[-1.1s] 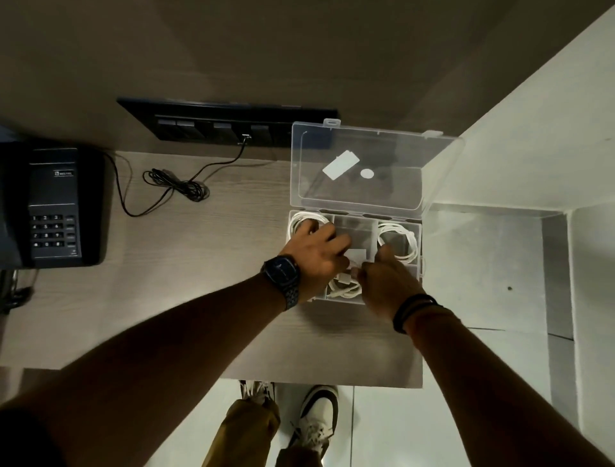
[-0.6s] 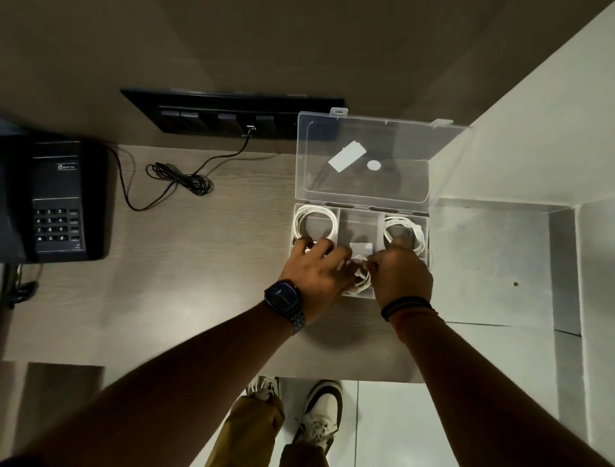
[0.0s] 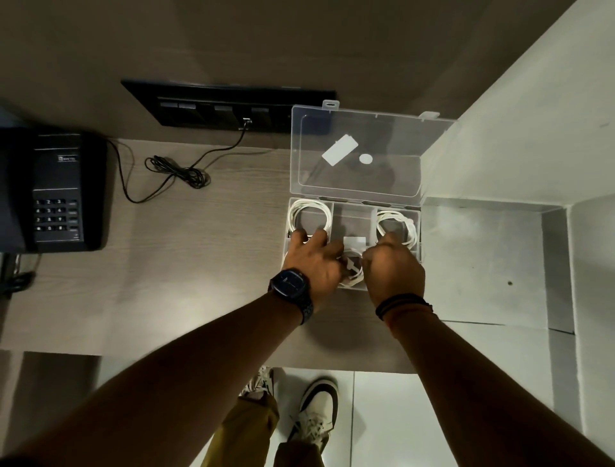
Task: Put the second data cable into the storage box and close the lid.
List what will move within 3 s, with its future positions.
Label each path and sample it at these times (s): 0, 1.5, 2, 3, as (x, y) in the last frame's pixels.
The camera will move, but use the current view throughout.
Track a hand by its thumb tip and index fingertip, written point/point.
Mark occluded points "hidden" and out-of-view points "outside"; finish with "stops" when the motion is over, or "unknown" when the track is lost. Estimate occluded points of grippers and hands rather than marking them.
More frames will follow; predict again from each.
clear plastic storage box with hinged lid: (353, 245) (349, 248) (348, 243) (341, 185)
left hand: (343, 275)/(349, 263) (316, 186)/(324, 177) (323, 299)/(323, 250) (305, 249)/(314, 190)
right hand: (372, 255)/(372, 255) (434, 197)/(423, 183) (378, 308)/(383, 279) (358, 259)/(374, 208)

